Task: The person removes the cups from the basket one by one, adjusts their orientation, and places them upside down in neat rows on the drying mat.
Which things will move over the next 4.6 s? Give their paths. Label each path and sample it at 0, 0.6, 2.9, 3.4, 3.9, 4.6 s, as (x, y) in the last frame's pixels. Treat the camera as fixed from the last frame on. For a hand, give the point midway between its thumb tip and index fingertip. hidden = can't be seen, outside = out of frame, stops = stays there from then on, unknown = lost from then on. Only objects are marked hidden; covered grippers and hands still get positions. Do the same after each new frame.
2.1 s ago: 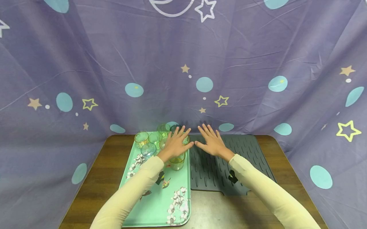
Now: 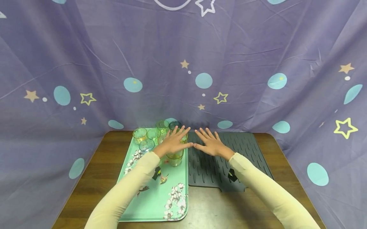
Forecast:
left hand: (187, 135) (178, 123) (135, 136) (135, 137) (136, 136) (131, 130)
right hand: (190, 137) (205, 124) (259, 156) unknown

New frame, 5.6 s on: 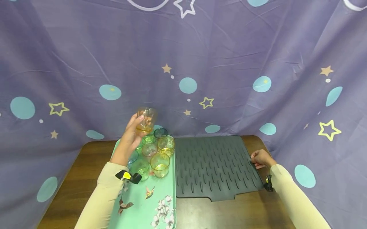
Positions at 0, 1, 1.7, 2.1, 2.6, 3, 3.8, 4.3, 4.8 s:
amber glass cup: (146, 120) (202, 123) (214, 138) (211, 138) stops
left hand: (139, 115) (200, 120) (212, 135) (210, 138) (209, 136) (201, 129) (134, 123) (119, 146) (124, 157)

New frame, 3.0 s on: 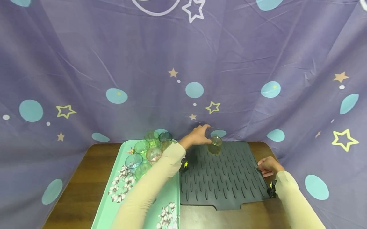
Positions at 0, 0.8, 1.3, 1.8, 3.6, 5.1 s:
light blue glass cup: (134, 163) (134, 163) (134, 163) (133, 162) (119, 147) (199, 135)
left hand: (207, 134) (139, 127) (124, 149) (128, 160) (113, 144) (198, 136)

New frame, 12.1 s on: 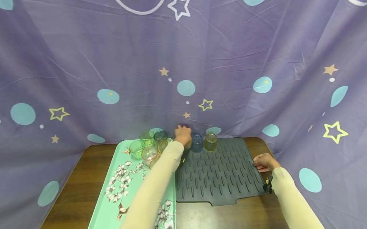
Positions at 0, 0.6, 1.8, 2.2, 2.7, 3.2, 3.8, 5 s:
yellow glass cup: (155, 163) (155, 163) (155, 163) (155, 163) (155, 163) (155, 163) (156, 170) (160, 171)
left hand: (183, 140) (183, 140) (178, 136) (164, 136) (153, 157) (153, 165) (154, 168) (159, 171)

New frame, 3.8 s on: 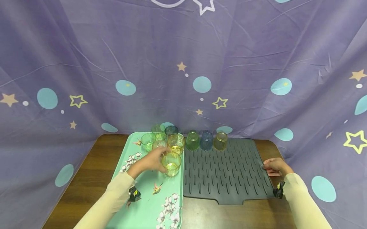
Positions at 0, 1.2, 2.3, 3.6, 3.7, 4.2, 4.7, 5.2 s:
yellow glass cup: (171, 164) (174, 165) (183, 165) (200, 154) (197, 156) (194, 159) stops
left hand: (165, 161) (169, 165) (178, 163) (195, 153) (194, 154) (192, 156) stops

